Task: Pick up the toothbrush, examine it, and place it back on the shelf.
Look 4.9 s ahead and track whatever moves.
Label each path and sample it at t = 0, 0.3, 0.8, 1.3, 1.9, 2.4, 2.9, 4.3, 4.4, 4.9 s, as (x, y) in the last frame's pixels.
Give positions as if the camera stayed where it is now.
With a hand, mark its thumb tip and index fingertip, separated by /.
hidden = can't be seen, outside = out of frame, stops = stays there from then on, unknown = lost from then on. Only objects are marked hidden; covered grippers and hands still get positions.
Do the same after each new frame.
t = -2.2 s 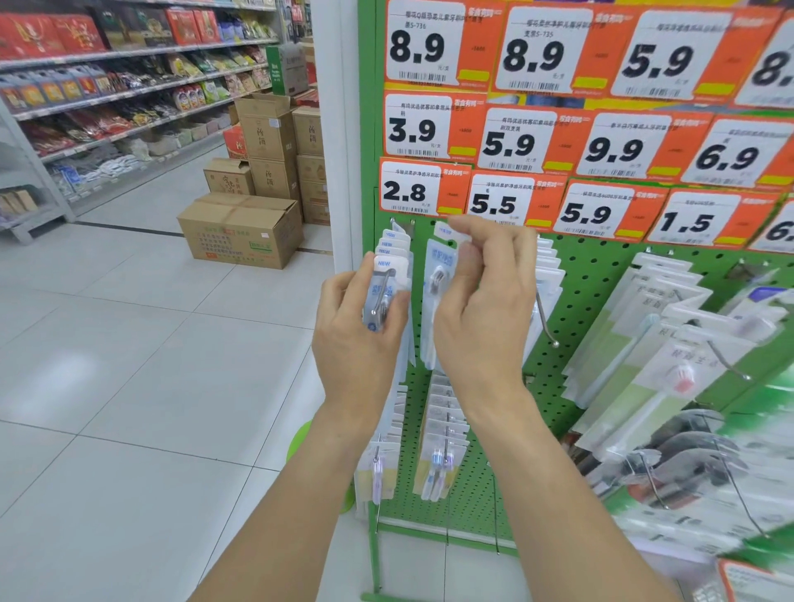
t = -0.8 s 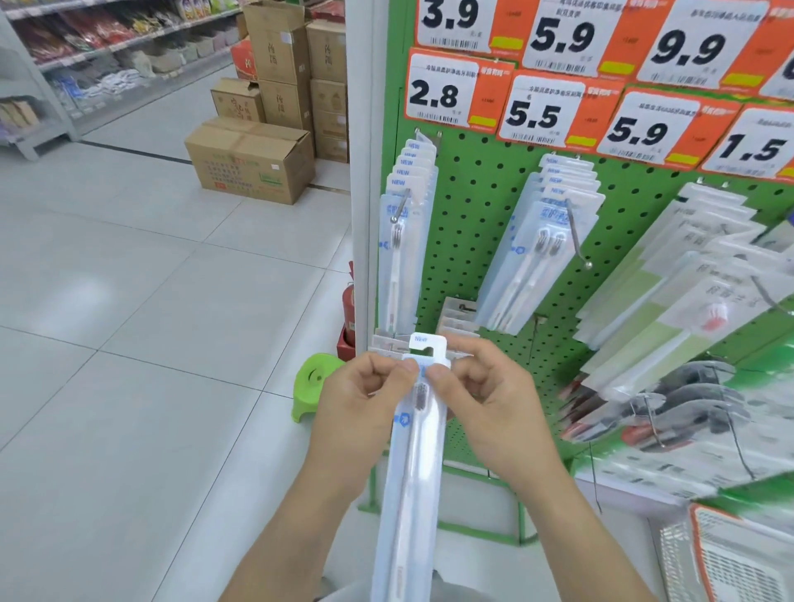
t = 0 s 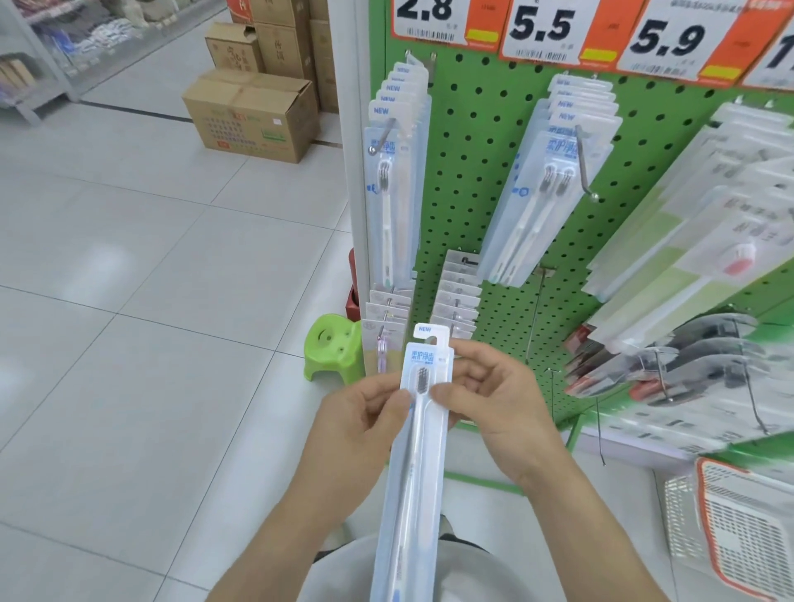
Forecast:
single toothbrush in light blue pack: (414, 472) (416, 476) (428, 467) (428, 461) (452, 380) (447, 363) (459, 372) (419, 427) (424, 432) (419, 436)
left hand: (404, 395)/(428, 383) (406, 419)/(420, 405) (419, 426)/(431, 427) (416, 457)/(429, 435) (416, 436)/(425, 448) (424, 443)/(441, 404) (430, 460)/(420, 401) (393, 453)/(401, 443) (395, 454)/(405, 446) (393, 441)/(409, 443)
right hand: (431, 391)/(431, 350) (425, 399)/(419, 369) (434, 407)/(420, 408) (433, 395)/(446, 439) (452, 397)/(442, 373) (452, 381)/(471, 368) (435, 408)/(443, 378) (463, 366)/(483, 351) (481, 358)/(493, 366) (434, 406)/(482, 363)

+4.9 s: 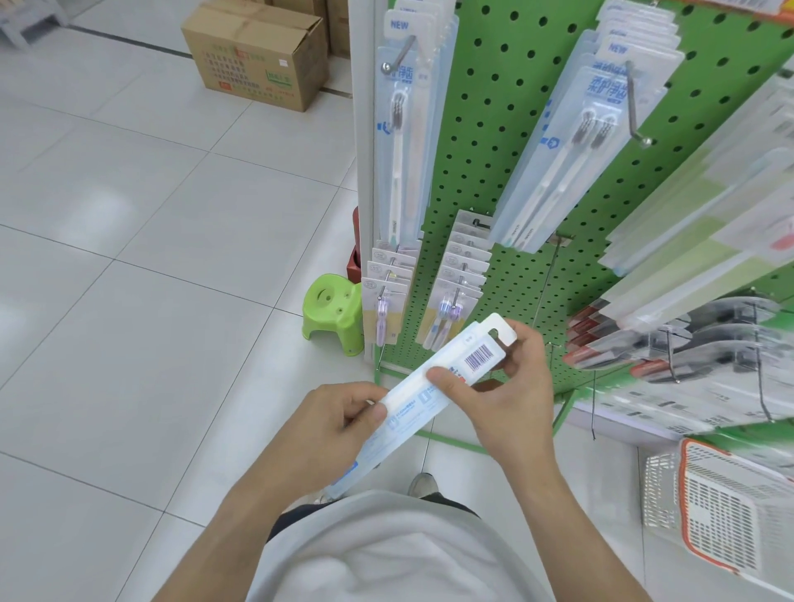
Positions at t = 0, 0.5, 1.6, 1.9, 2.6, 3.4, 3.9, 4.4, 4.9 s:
single toothbrush in light blue pack: (416, 401) (375, 409) (383, 166) (382, 172) (391, 141) (395, 137) (397, 128) (399, 155) (399, 155)
left hand: (388, 404)/(404, 407) (409, 405)/(396, 340) (421, 220)/(348, 90) (420, 217)/(347, 97) (413, 185)/(357, 72) (419, 169)/(370, 62) (426, 150)/(368, 51) (429, 189)/(344, 122) (509, 217)/(523, 173)
right hand: (433, 371)/(488, 331) (437, 355)/(456, 355) (410, 121)/(422, 67) (408, 123)/(422, 83) outside/(460, 8) outside (471, 35)/(476, 24) (509, 197)/(512, 191) (565, 204)/(631, 165)

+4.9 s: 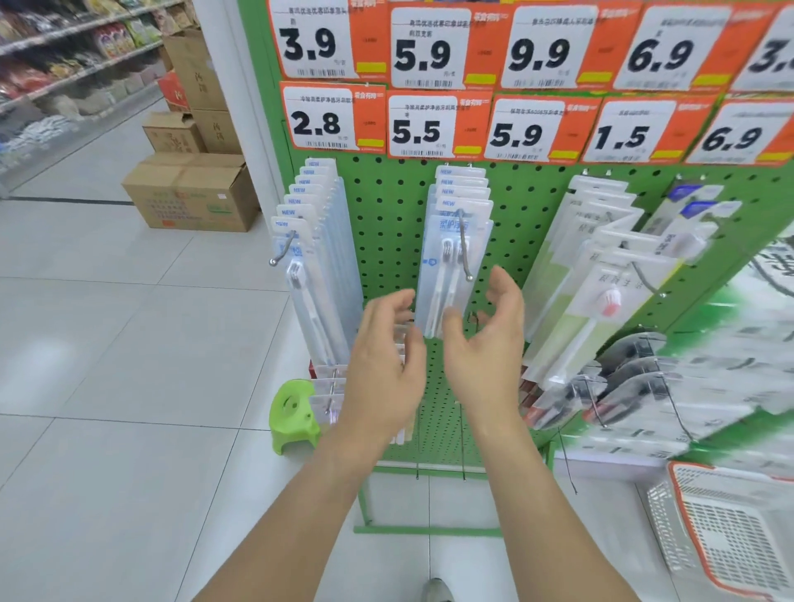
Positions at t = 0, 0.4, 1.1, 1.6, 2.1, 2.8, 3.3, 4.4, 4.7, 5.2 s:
twin toothbrush pack, light blue: (445, 279) (443, 270) (457, 349) (468, 401) (434, 524) (428, 540) (421, 530) (422, 509) (418, 506) (427, 453)
left hand: (412, 328)/(413, 292) (428, 297)/(410, 264) (440, 351)/(442, 342) (445, 405)/(444, 393) (396, 420)/(408, 442) (412, 411)/(417, 407) (398, 411)/(407, 397) (406, 524)/(409, 466) (403, 547)/(411, 489) (404, 514)/(418, 506)
right hand: (454, 307)/(494, 268) (454, 291)/(457, 288) (486, 338)/(483, 329) (487, 384)/(489, 370) (440, 445)/(435, 444) (424, 413)/(423, 397) (429, 410)/(417, 396) (428, 481)/(421, 429) (435, 524)/(417, 452) (440, 476)/(444, 423)

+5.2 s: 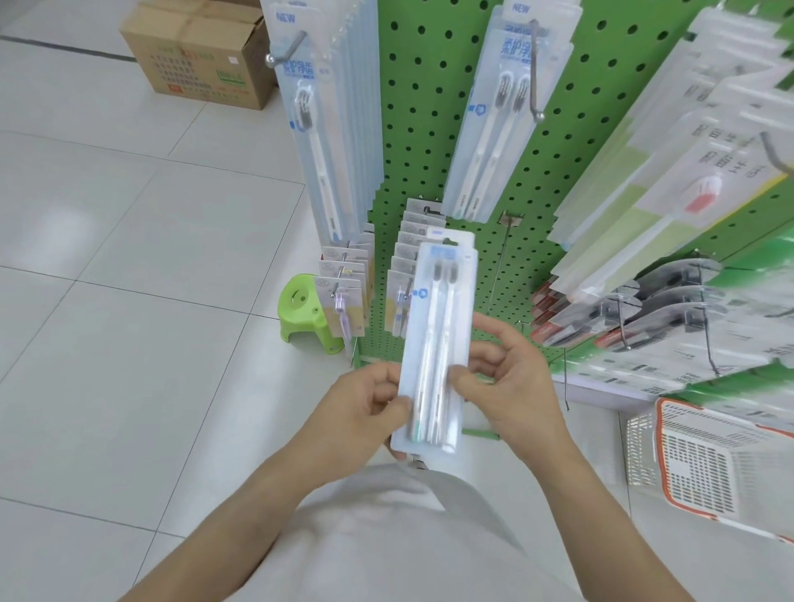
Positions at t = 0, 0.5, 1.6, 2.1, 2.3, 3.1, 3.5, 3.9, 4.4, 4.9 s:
twin toothbrush pack, light blue: (437, 344) (412, 323) (414, 348) (417, 333) (412, 345) (424, 393) (425, 396) (435, 390) (428, 382) (436, 365)
left hand: (402, 401)/(418, 395) (391, 413)/(402, 371) (398, 411)/(396, 382) (388, 407)/(413, 367) (384, 410)/(408, 378) (414, 389)/(409, 388) (415, 405)/(412, 390) (418, 411)/(417, 402) (408, 422)/(405, 422) (399, 439)/(399, 405)
right hand: (445, 370)/(458, 319) (430, 406)/(436, 338) (418, 404)/(430, 383) (404, 372)/(415, 375) (401, 374)/(452, 323) (443, 296)/(466, 299) (419, 358)/(452, 288) (468, 308)/(474, 283) (424, 351)/(474, 292) (438, 348)/(472, 313)

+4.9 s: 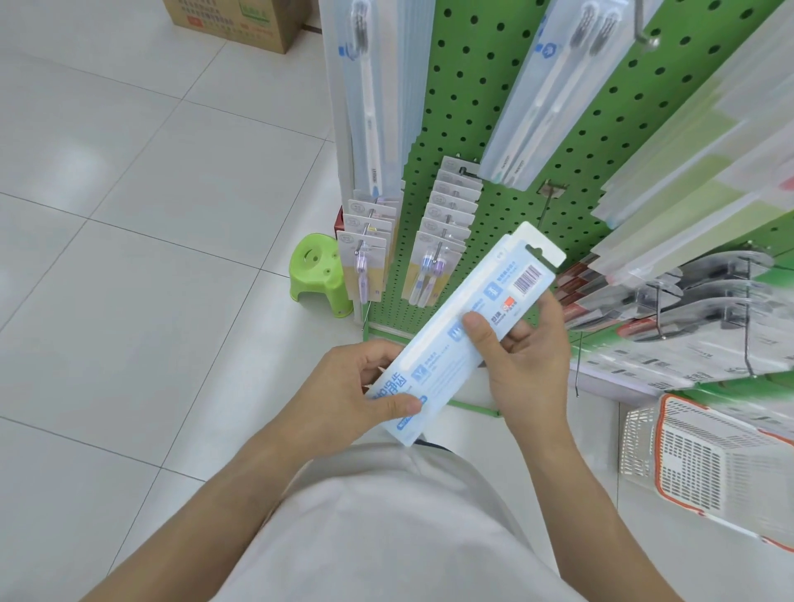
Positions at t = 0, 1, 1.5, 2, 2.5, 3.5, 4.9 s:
twin toothbrush pack, light blue: (462, 335) (460, 337) (483, 275) (497, 253) (562, 207) (602, 139) (592, 91)
twin toothbrush pack, light blue: (562, 81) (562, 81) (562, 81) (562, 81) (562, 81) (562, 81) (621, 127)
left hand: (416, 406)/(419, 372) (448, 369)/(439, 315) (487, 375)/(469, 245) (474, 252)/(518, 214) (519, 189)/(551, 119) (581, 80)/outside (569, 36)/(587, 17)
right hand: (466, 318)/(505, 284) (498, 253)/(489, 260) (493, 255)/(505, 228) (506, 241)/(516, 189) (580, 203)/(665, 106) (615, 131)/(646, 80) outside

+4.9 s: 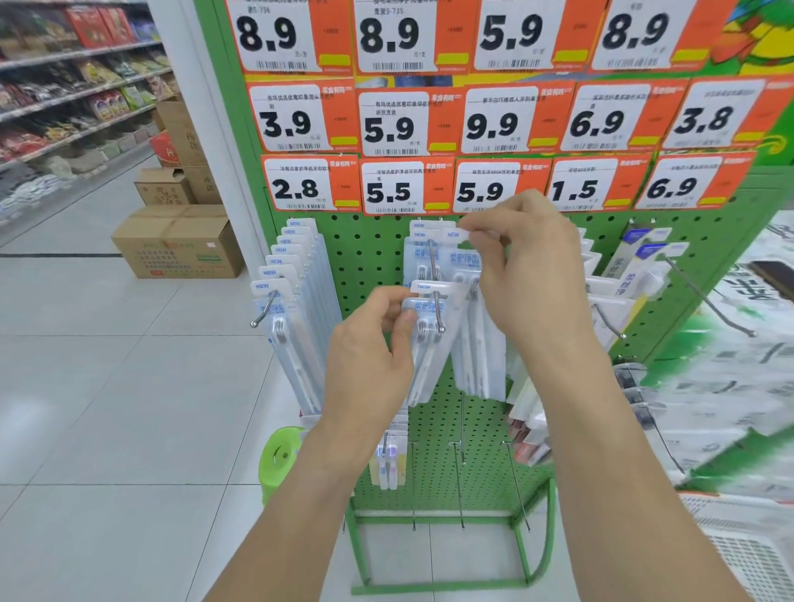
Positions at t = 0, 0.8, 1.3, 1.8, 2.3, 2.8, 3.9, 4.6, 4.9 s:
twin toothbrush pack, light blue: (478, 323) (467, 404) (401, 568) (389, 585) (380, 583) (389, 549) (396, 528) (388, 507) (383, 516)
left hand: (409, 310)/(416, 298) (392, 346)/(391, 319) (366, 454)/(381, 446) (344, 498)/(356, 467) (345, 548)/(345, 496) (350, 556)/(367, 544) (368, 572)/(374, 540) outside/(376, 544) (397, 589)/(375, 560)
right hand: (485, 230)/(464, 221) (512, 297)/(504, 289) (394, 437)/(396, 426) (386, 461)/(376, 424) (377, 521)/(373, 454) (392, 514)/(394, 465) (381, 525)/(391, 510) (380, 548)/(383, 492) (383, 590)/(382, 520)

